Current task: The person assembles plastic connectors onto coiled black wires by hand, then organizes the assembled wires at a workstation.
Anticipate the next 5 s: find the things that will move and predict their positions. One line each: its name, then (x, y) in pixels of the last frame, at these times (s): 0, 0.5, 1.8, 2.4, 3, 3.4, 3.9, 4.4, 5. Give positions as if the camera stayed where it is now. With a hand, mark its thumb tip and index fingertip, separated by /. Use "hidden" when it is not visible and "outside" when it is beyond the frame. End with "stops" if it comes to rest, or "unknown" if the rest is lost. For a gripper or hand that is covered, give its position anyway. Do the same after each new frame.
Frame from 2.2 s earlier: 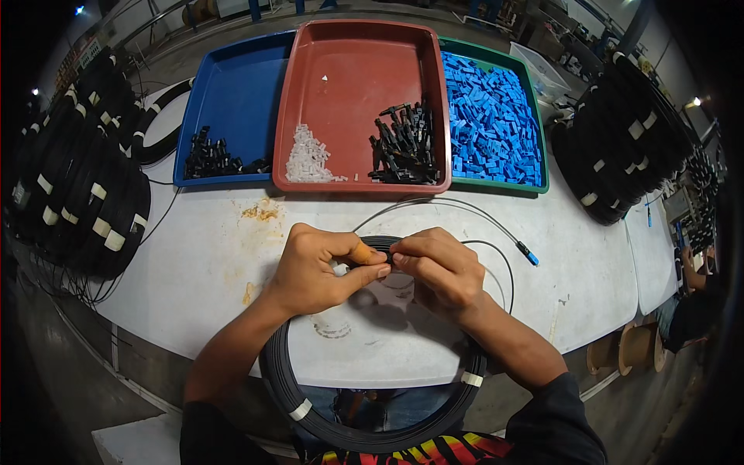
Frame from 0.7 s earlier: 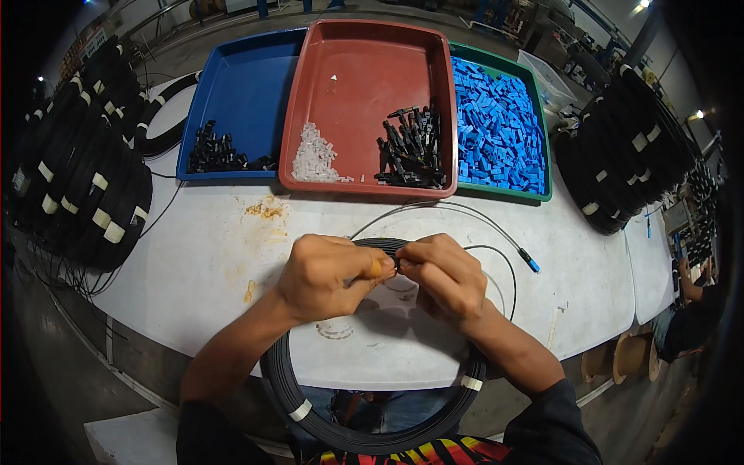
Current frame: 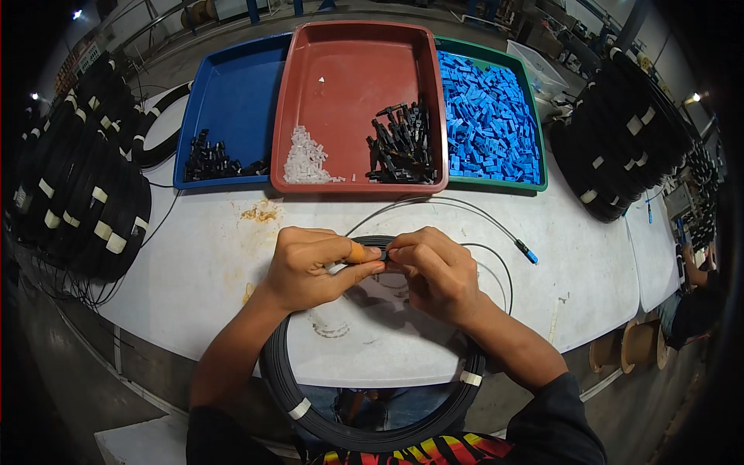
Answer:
left hand: (376, 268)/(369, 259) (374, 277)/(358, 281) (378, 268)/(364, 271) (376, 275)/(367, 265) (370, 269)/(365, 268) (375, 266)/(368, 256) (370, 263)/(353, 276) (375, 270)/(358, 263) (323, 226)/(322, 219)
right hand: (406, 268)/(401, 260) (398, 268)/(394, 265) (402, 269)/(403, 266) (398, 262)/(402, 259) (401, 278)/(394, 262) (402, 260)/(396, 251) (407, 267)/(397, 257) (402, 260)/(397, 258) (391, 250)/(401, 194)

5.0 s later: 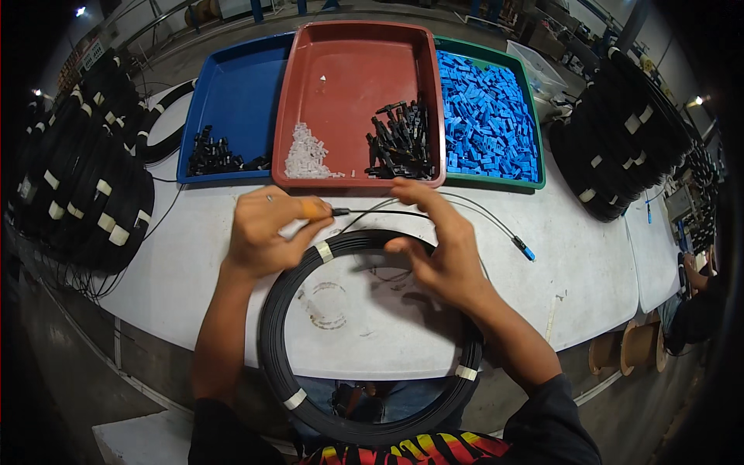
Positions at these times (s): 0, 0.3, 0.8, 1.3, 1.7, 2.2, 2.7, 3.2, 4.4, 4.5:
black wire coil with blue connectors: (371, 337) (370, 339) (373, 335) (312, 344) (372, 376) (373, 351) (366, 363) (379, 343) stops
left hand: (324, 219)/(323, 212) (293, 253)/(291, 226) (302, 424)/(258, 378) (304, 444)/(200, 399) outside (357, 420)/(404, 462) (385, 441)/(416, 451) (310, 305)/(286, 256) (298, 338)/(267, 272) (298, 337)/(265, 271)
right hand: (389, 243)/(399, 189) (399, 249)/(410, 190) (389, 268)/(385, 204) (380, 237)/(397, 155) (384, 253)/(419, 166) (534, 255)/(520, 216) (495, 238)/(505, 196) (420, 188)/(421, 187) (435, 361)/(477, 308) (432, 363)/(477, 310)

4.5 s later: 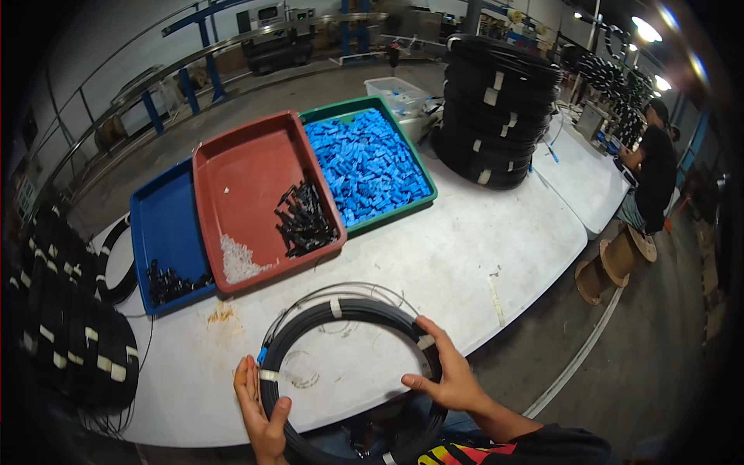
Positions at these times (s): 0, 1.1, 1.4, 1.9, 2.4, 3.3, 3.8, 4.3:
black wire coil with blue connectors: (351, 382) outside (518, 18) (512, 48) (518, 48) (513, 47) stops
left hand: (290, 401)/(244, 362) (428, 60)/(398, 20) (443, 38)/(429, 11) (452, 55)/(441, 32) (454, 49)/(443, 46) (443, 54)/(430, 42) (448, 47)/(435, 43) (436, 34)/(445, 41)
right hand: (405, 377)/(423, 321) (604, 112)/(601, 80) (562, 65)/(560, 46) (551, 87)/(551, 75) (548, 80)/(550, 69) (545, 75)/(545, 64) (545, 76)/(548, 70) (548, 72)/(550, 76)

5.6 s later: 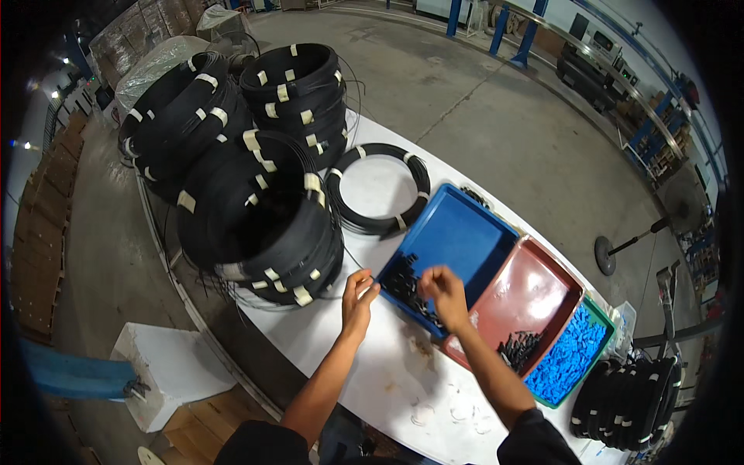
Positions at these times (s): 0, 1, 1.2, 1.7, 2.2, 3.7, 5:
black taped wire coil: (378, 189) (384, 181) (384, 167) (444, 225) (436, 403) (426, 419) (429, 426)
left hand: (375, 285)/(368, 271) (374, 217)/(362, 208) (378, 201)/(359, 198) (387, 279)/(368, 266) (380, 401)/(372, 389) (362, 374)/(356, 366) (397, 395)/(423, 392)
right hand: (425, 278)/(425, 280) (417, 159)/(427, 163) (412, 138)/(419, 141) (478, 242)/(490, 226) (496, 443)/(460, 420) (482, 380)/(487, 376) (499, 356)/(506, 348)

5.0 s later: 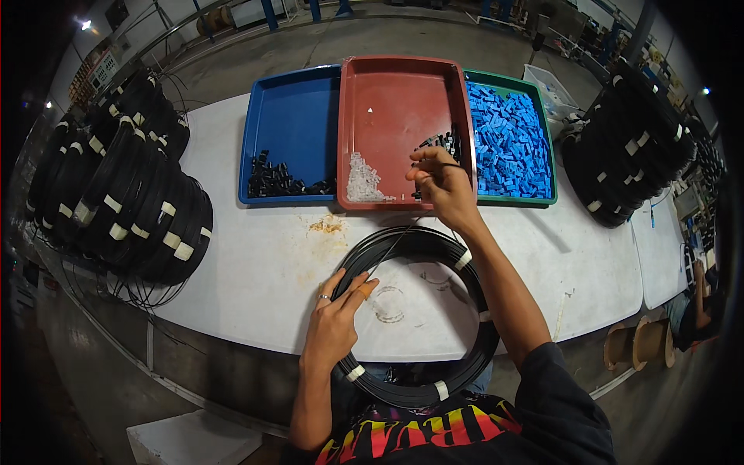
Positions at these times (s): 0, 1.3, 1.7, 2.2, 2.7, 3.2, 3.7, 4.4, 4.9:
black taped wire coil: (413, 316) (403, 310) (398, 307) (395, 306) (390, 309) (393, 304) (386, 308) (385, 302) (397, 306)
left hand: (345, 305)/(369, 279) (381, 246)/(393, 229) (407, 265)/(405, 223) (274, 205)/(271, 197) (268, 182)/(268, 171) (366, 299)/(364, 251) (371, 276)/(379, 233) (264, 177)/(264, 169) (262, 170)/(268, 159)
right hand: (416, 173)/(414, 157) (443, 183)/(445, 173) (391, 176)/(391, 169) (417, 217)/(405, 209) (409, 247)/(387, 232) (415, 203)/(410, 198) (399, 203)/(401, 202) (406, 233)/(399, 225) (436, 239)/(432, 232)

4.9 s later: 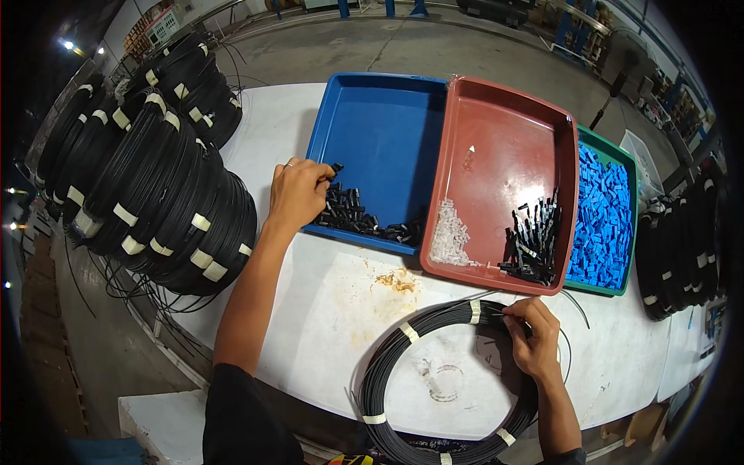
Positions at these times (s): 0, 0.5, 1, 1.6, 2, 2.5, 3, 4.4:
black taped wire coil: (449, 384) (450, 387) (462, 386) (453, 388) (446, 386) (449, 387) (449, 386) (465, 386)
small black connector boot: (335, 170) (349, 181) (476, 290) (493, 306) hidden hidden hidden hidden
small black connector boot: hidden hidden hidden hidden hidden hidden (334, 182) (501, 280)
left hand: (321, 184)/(330, 173) (355, 175)/(358, 169) (472, 297)/(480, 271) (484, 312)/(489, 299) (377, 237)/(381, 227) (309, 175)/(318, 165) (326, 181)/(335, 174) (501, 284)/(506, 274)
right hand: (508, 320)/(507, 314) (514, 309)/(515, 305) (514, 312)/(517, 307) (509, 317)/(511, 310) (514, 316)/(514, 310) (523, 309)/(523, 306) (524, 309)/(525, 305) (518, 302)/(519, 296)

